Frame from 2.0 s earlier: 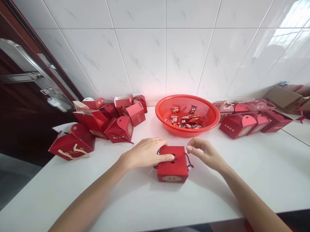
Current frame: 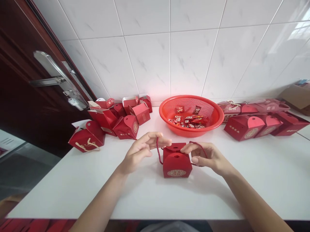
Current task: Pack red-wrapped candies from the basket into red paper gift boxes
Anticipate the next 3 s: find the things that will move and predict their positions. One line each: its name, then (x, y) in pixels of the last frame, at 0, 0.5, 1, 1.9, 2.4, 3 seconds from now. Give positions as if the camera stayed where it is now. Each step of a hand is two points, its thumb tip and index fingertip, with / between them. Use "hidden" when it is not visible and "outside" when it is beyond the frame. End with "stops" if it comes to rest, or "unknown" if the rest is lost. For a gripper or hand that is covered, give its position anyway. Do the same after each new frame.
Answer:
red gift box with red cord handles: (177, 161) (180, 162) (183, 162) (212, 145) (232, 126) (227, 127)
left hand: (154, 152)/(163, 138) (179, 163)/(179, 144) (178, 163)/(181, 144) (177, 166)/(184, 158) (176, 165)/(184, 162) (170, 149)/(171, 150)
right hand: (192, 159)/(186, 155) (193, 154)/(188, 151) (179, 161)/(183, 163) (225, 130)/(225, 138) (238, 113)/(239, 119) (222, 127)/(222, 126)

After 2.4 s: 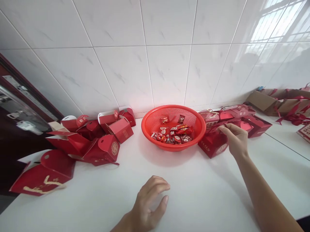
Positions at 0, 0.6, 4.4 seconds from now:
red gift box with red cord handles: (214, 141) (210, 141) (218, 131)
left hand: (163, 195)/(171, 191) (156, 172)/(158, 172) (40, 163)/(32, 160)
right hand: (218, 126)/(220, 131) (205, 138)/(205, 136) (190, 167)/(181, 164)

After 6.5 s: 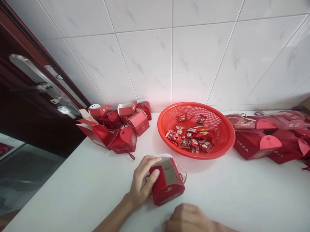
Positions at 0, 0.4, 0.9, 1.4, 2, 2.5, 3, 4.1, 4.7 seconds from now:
red gift box with gold cord handles: (166, 180) (164, 187) (164, 190) (169, 194) (172, 198) (177, 188) (178, 185) (191, 208) (191, 208)
red plastic basket of candies: (196, 130) (196, 130) (196, 130) (196, 130) (196, 130) (196, 130) (196, 130) (183, 138) (183, 138)
left hand: (156, 169)/(162, 160) (160, 172)/(166, 172) (147, 186)/(156, 177) (152, 200)/(164, 162) (156, 209)/(165, 165) (162, 202)/(166, 160) (163, 198)/(170, 156) (177, 150)/(178, 152) (173, 162)/(180, 144)
right hand: outside/(162, 223) (165, 182)/(169, 181) (178, 202)/(174, 175) (186, 211)/(175, 169) (184, 222)/(177, 185) (186, 219)/(178, 179) unknown

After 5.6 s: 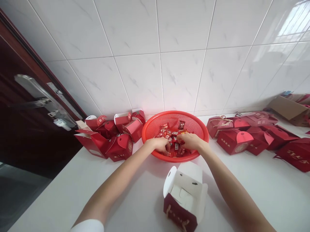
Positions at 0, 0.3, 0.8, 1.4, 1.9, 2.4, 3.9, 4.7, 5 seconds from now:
handful of red-wrapped candies: hidden (170, 137) (172, 133) (170, 132) (171, 128) (165, 125) (166, 123) (163, 123) (163, 122)
left hand: (166, 156)/(169, 155) (172, 146)/(170, 146) (172, 137)/(171, 133) (168, 133)/(171, 130) (176, 133)/(180, 129) (170, 125)/(170, 126) (166, 120)/(169, 124) (163, 118)/(165, 123) (164, 118)/(166, 124)
right hand: (184, 146)/(180, 144) (183, 142)/(179, 141) (179, 134)/(180, 133) (178, 125)/(181, 126) (173, 127)/(175, 127) (190, 145)/(186, 144) (179, 134)/(174, 132) (183, 134)/(180, 130) (182, 139)/(177, 135)

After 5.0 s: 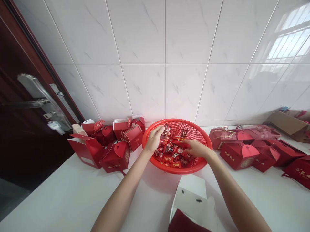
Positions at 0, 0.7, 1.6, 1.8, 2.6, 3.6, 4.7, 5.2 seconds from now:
red snack packet with cartoon print: hidden (181, 138) (177, 132) (178, 132) (177, 134) (183, 131) hidden hidden
left hand: (167, 126)/(168, 132) (171, 136)/(169, 134) (179, 136)/(173, 127) (179, 136)/(175, 127) (172, 131)/(168, 128) unknown
right hand: (184, 150)/(179, 146) (183, 137)/(181, 135) (181, 130)/(179, 133) (181, 130)/(180, 134) (177, 134)/(178, 135) (182, 130)/(185, 132) (186, 134)/(184, 136) (164, 137)/(164, 135)

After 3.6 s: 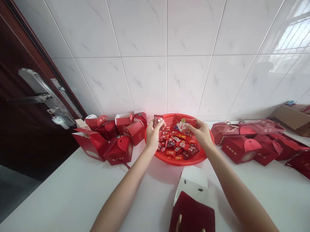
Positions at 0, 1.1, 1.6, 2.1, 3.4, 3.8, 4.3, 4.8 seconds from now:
small red-wrapped candy: hidden hidden hidden (169, 130) (172, 121) (167, 123) stops
right hand: (184, 124)/(187, 127) (187, 128)/(186, 130) (166, 132)/(165, 130) (162, 125)/(162, 124) (173, 119)/(174, 118) (170, 124)/(169, 120) (166, 127)/(168, 129) (166, 124)/(169, 128)

